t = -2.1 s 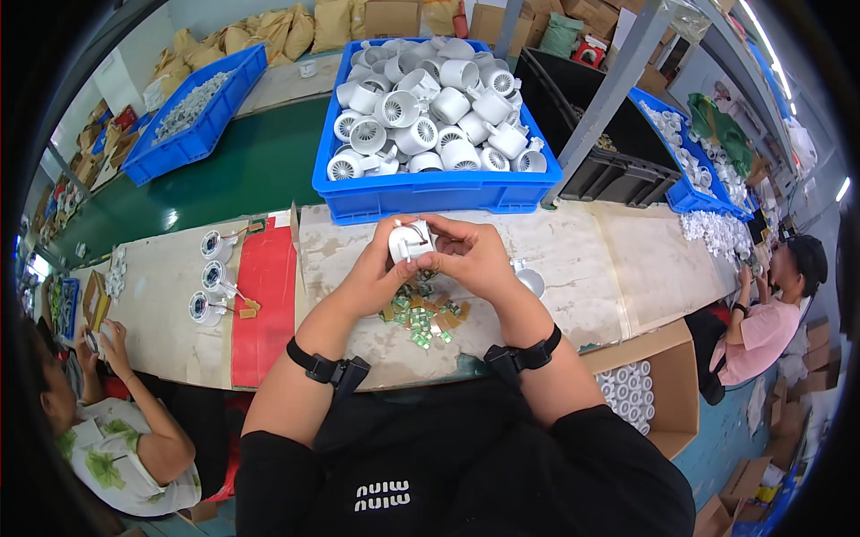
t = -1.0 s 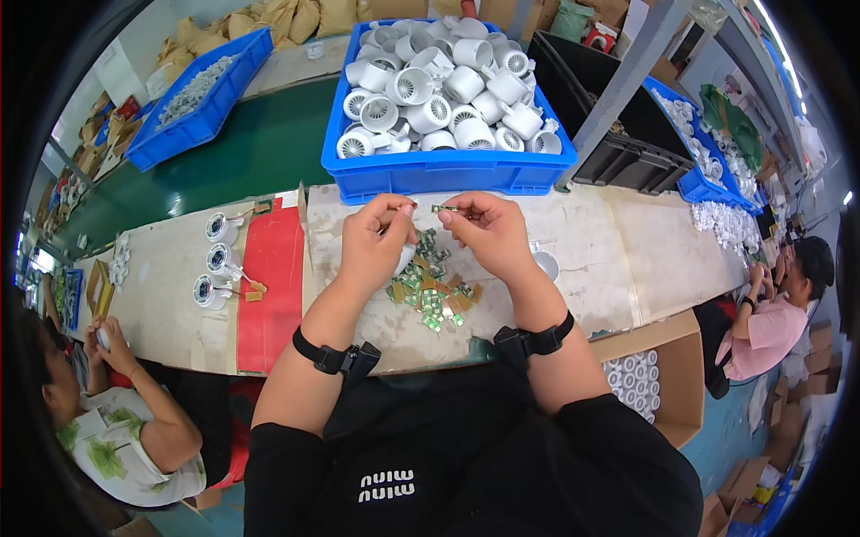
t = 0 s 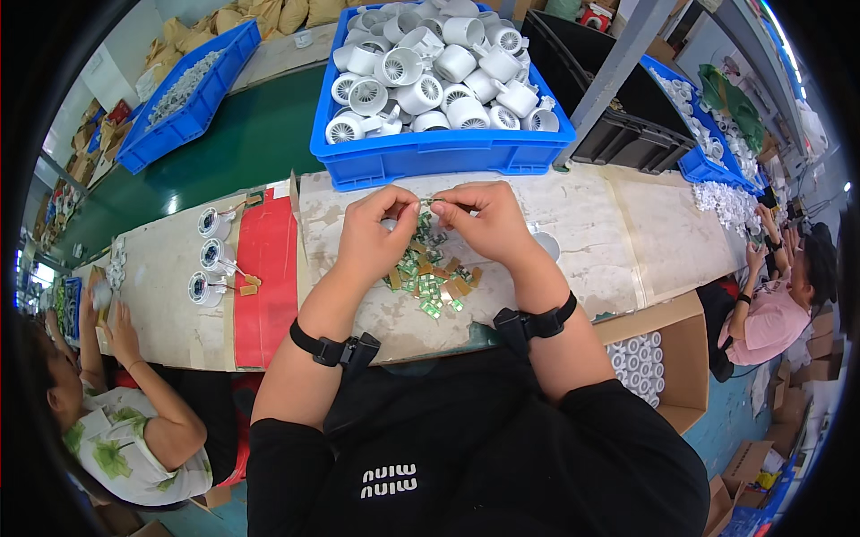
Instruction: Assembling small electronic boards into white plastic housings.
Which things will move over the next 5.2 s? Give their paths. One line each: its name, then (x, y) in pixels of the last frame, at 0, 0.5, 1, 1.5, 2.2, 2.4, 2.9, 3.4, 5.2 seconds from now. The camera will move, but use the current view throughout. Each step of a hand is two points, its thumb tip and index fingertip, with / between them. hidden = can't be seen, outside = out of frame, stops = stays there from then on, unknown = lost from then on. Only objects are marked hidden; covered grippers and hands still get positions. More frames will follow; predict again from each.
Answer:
white plastic fan housing: (388, 226) (389, 231) (395, 256) (389, 232) (295, 257) (273, 263) (229, 277) stops
small green and tan circuit board: (429, 201) (431, 210) (430, 213) (430, 208) (379, 190) (360, 202) (314, 234) (273, 264) (273, 264)
white plastic fan housing: (544, 247) (544, 247) (544, 247) (544, 247) (544, 247) (544, 247) (544, 247) (538, 242) (447, 199)
left hand: (414, 207)/(414, 208) (418, 216)/(419, 216) (422, 222)/(422, 225) (423, 217)/(423, 219) (364, 201)/(362, 201) (283, 233)/(274, 218) (300, 307)/(270, 257) (401, 302)/(404, 252) (456, 213)/(441, 173)
right hand: (435, 209)/(432, 204) (437, 213)/(438, 210) (436, 216)/(436, 216) (435, 210)/(434, 211) (436, 195)/(440, 180) (422, 216)/(429, 183) (395, 292)/(384, 252) (513, 254)/(535, 216) (460, 216)/(455, 171)

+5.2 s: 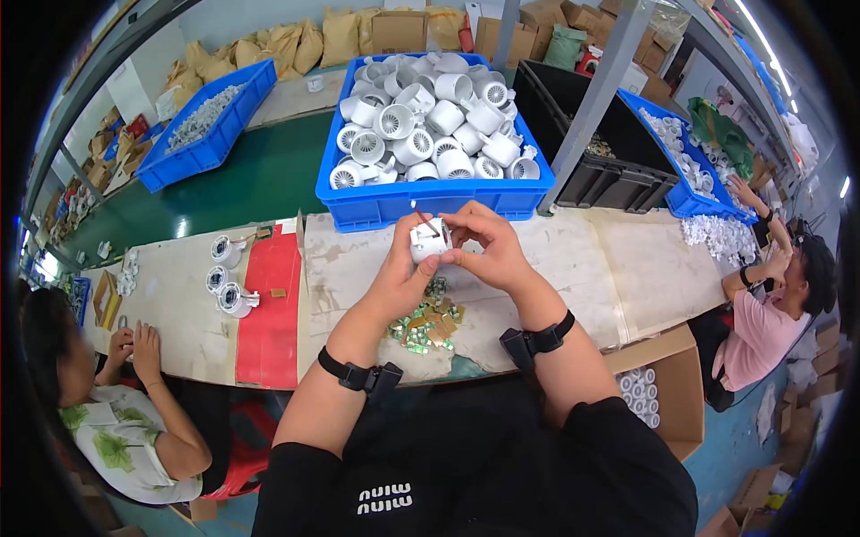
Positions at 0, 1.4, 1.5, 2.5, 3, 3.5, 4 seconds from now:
white plastic fan housing: (430, 242) (407, 276) (407, 276) (409, 264) (409, 266) hidden hidden
left hand: (440, 255)/(429, 219) (398, 222)/(406, 221) (401, 224)/(409, 223) (429, 249)/(429, 246) stops
right hand: (445, 257)/(440, 217) (440, 243)/(437, 230) (441, 239)/(440, 227) (443, 242)/(447, 239) (443, 246)/(443, 242) (442, 250)/(446, 246) (443, 252)/(450, 253)

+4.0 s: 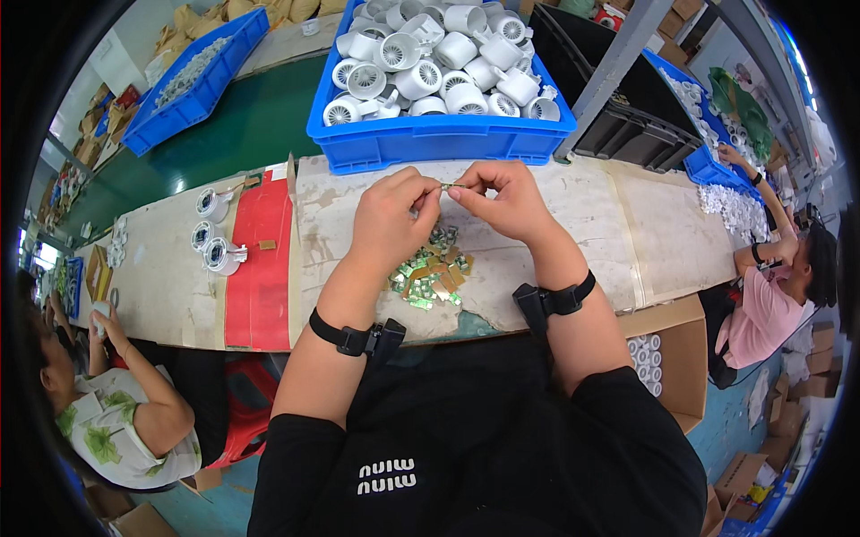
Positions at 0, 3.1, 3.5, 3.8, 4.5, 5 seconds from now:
small green and tan circuit board: (447, 188) (233, 224) (238, 258) (229, 263) stops
left hand: (435, 194)/(434, 192) (251, 242)/(240, 230) (239, 234)/(246, 231) (227, 187)/(233, 172) (171, 270)/(161, 240) outside/(222, 531)

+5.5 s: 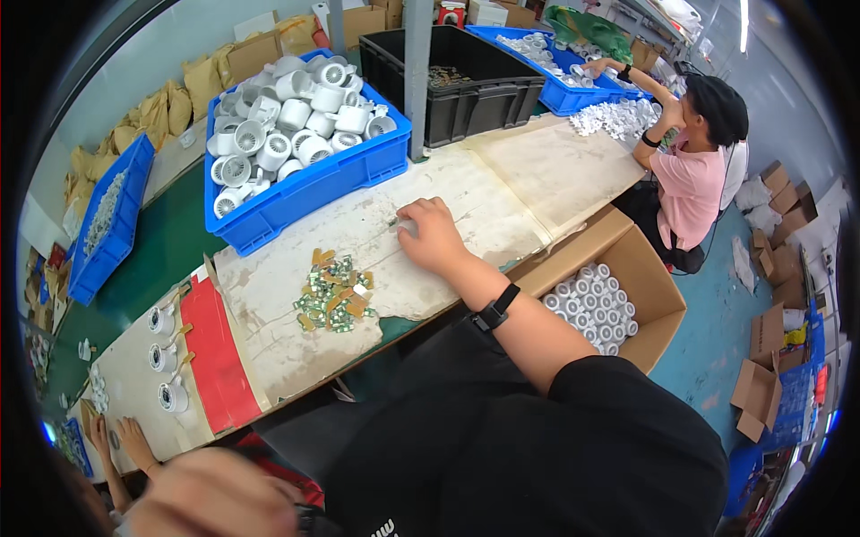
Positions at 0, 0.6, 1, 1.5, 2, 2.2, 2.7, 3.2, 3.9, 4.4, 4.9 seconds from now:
white plastic fan housing: hidden hidden hidden (244, 160) (227, 204) (273, 206) (286, 206) (276, 206) stops
left hand: outside outside (181, 393)/(159, 373) (261, 169)/(224, 152) (234, 211)/(202, 193) (280, 219)/(250, 191) (295, 225)/(267, 193) (289, 221)/(255, 188) (283, 222)/(262, 192) (275, 225)/(262, 196) (282, 223)/(267, 194)
right hand: (405, 229)/(403, 215) (406, 229)/(405, 211) (405, 231)/(402, 211) (407, 234)/(406, 215) (399, 240)/(398, 218) (401, 237)/(400, 211) (398, 240)/(398, 221) (397, 240)/(397, 223) (393, 243)/(392, 224) stops

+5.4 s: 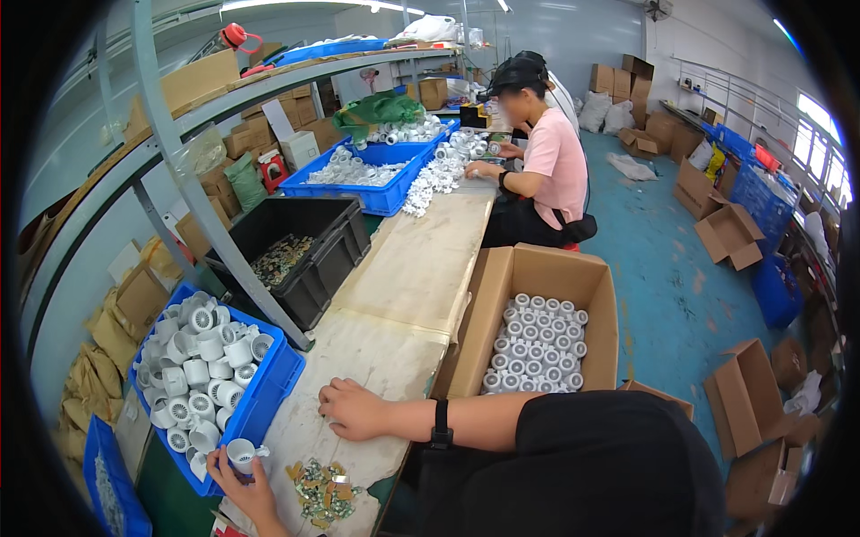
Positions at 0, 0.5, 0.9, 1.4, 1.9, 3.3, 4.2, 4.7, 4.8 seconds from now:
right hand: (337, 428)/(328, 416) (341, 423)/(333, 415) (452, 516)/(440, 519) (416, 513)/(416, 503) (371, 459)/(360, 456) (373, 466)/(372, 461) stops

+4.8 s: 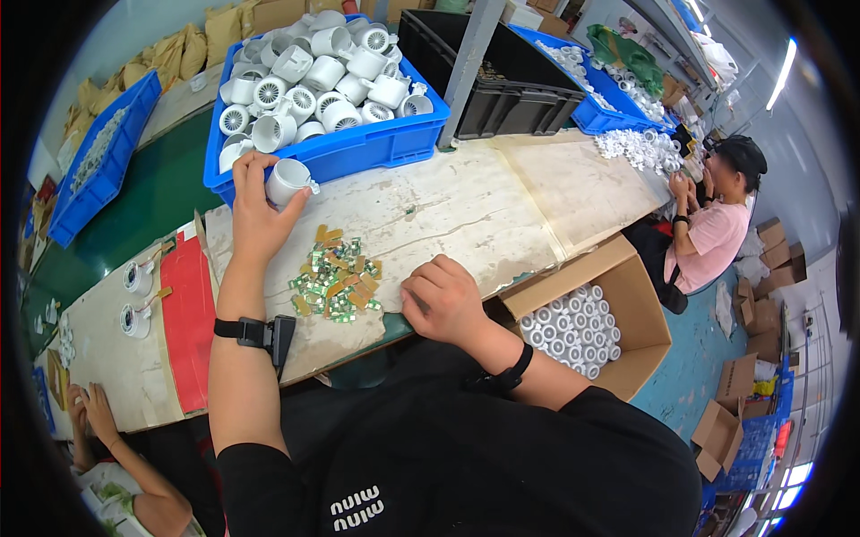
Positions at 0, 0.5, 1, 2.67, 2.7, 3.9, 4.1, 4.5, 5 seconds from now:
white plastic fan housing: (289, 183) (284, 184) (278, 183) (305, 229) (305, 230) (302, 229) stops
small white wired fan motor: hidden hidden (541, 178) (318, 223) (318, 224) hidden hidden hidden hidden
small green and tan circuit board: hidden hidden hidden hidden hidden hidden hidden (326, 227) (334, 179)
left hand: (304, 192)/(278, 163) (302, 192)/(276, 163) (291, 192)/(270, 160) (288, 197)/(312, 186) (287, 199)/(311, 186) (293, 184)/(302, 176) (297, 185)/(304, 183) (306, 196)/(307, 193) (315, 198)/(314, 196)

